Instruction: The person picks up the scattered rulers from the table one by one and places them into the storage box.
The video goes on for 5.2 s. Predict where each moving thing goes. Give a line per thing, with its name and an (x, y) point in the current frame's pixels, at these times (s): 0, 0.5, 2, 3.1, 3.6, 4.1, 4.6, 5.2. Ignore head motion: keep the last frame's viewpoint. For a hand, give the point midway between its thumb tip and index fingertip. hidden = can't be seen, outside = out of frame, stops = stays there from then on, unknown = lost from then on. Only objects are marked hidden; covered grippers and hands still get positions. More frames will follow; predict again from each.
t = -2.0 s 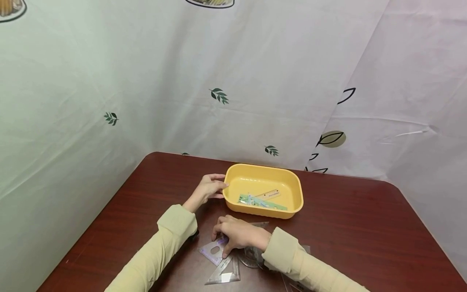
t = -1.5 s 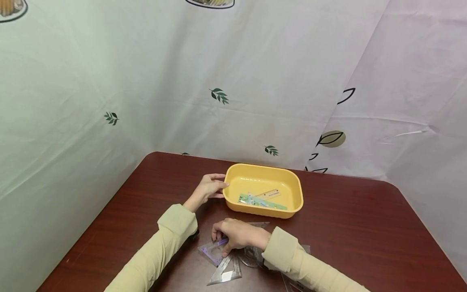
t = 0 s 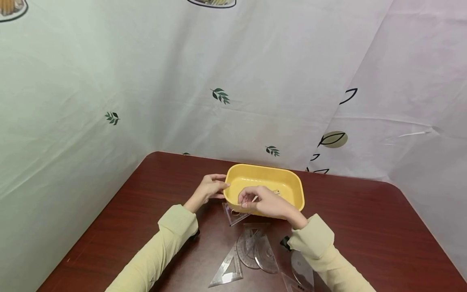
purple-tinted set square: (234, 213) (248, 191) (260, 202) (256, 201) stops
right hand: (237, 208) (252, 191) (264, 204) (262, 202) (254, 213) (246, 226) (244, 239) (246, 239)

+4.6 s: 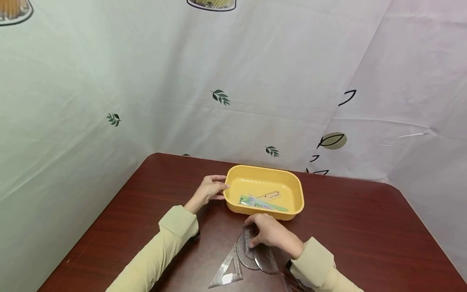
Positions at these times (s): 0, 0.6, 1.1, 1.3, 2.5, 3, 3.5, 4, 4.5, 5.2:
clear narrow set square: (250, 235) (249, 235) (251, 233) (253, 233) (262, 237) (263, 230) (266, 213) (267, 199) (265, 197) (263, 201)
right hand: (244, 239) (245, 239) (246, 238) (248, 238) (261, 234) (261, 228) (265, 210) (265, 194) (267, 190) (264, 199)

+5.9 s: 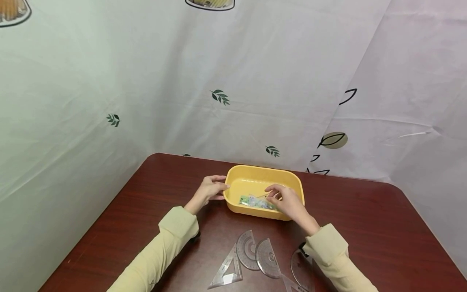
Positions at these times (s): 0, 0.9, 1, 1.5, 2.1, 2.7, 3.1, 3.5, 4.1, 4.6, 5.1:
clear solid protractor: (268, 259) (268, 259) (268, 259) (267, 259) (267, 258) (266, 252) (266, 248) (266, 231) (265, 204) (271, 197) (271, 198)
right hand: (264, 198) (262, 221) (261, 227) (261, 247) (265, 258) (264, 245) (262, 235) (261, 220) (266, 194) (275, 187) (275, 192)

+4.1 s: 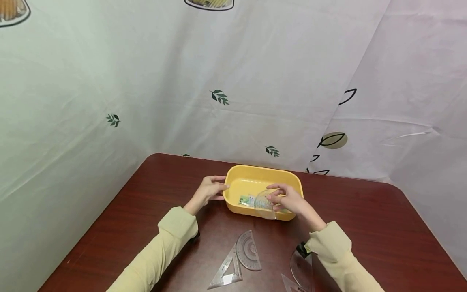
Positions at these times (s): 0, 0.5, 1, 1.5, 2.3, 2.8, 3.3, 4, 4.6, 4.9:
clear solid protractor: (265, 204) (270, 197) (270, 198) (268, 199) stops
right hand: (266, 194) (275, 187) (274, 192) (272, 195) (267, 191) (256, 202) (248, 215) (243, 237) (242, 251) (242, 252)

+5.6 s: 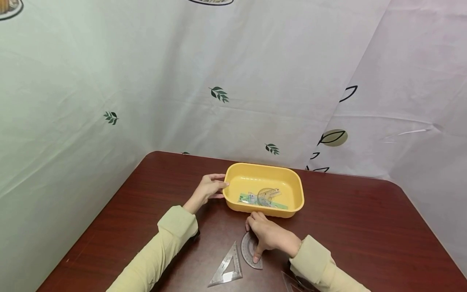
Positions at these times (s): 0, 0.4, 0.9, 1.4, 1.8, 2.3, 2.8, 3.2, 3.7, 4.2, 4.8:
clear protractor with cutouts: (250, 250) (251, 251) (252, 246) (252, 241) (252, 230) (252, 202) (256, 195) (257, 198) stops
right hand: (249, 251) (249, 251) (246, 235) (250, 225) (252, 215) (257, 193) (264, 187) (263, 194) (263, 196) (264, 197) (265, 207)

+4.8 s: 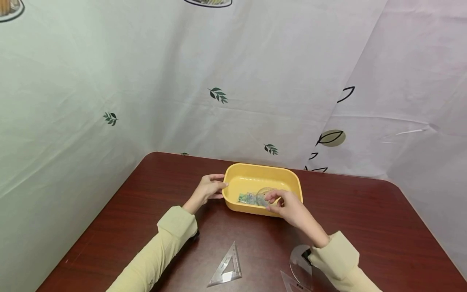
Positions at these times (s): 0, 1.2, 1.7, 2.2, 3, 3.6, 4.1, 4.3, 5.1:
clear set square with cutouts: (290, 283) (290, 283) (288, 281) (287, 280) (289, 280) (292, 280) (296, 278) (296, 275) (282, 214)
right hand: (264, 207) (285, 290) outside outside (280, 287) (284, 282) (291, 267) (291, 256) (286, 198)

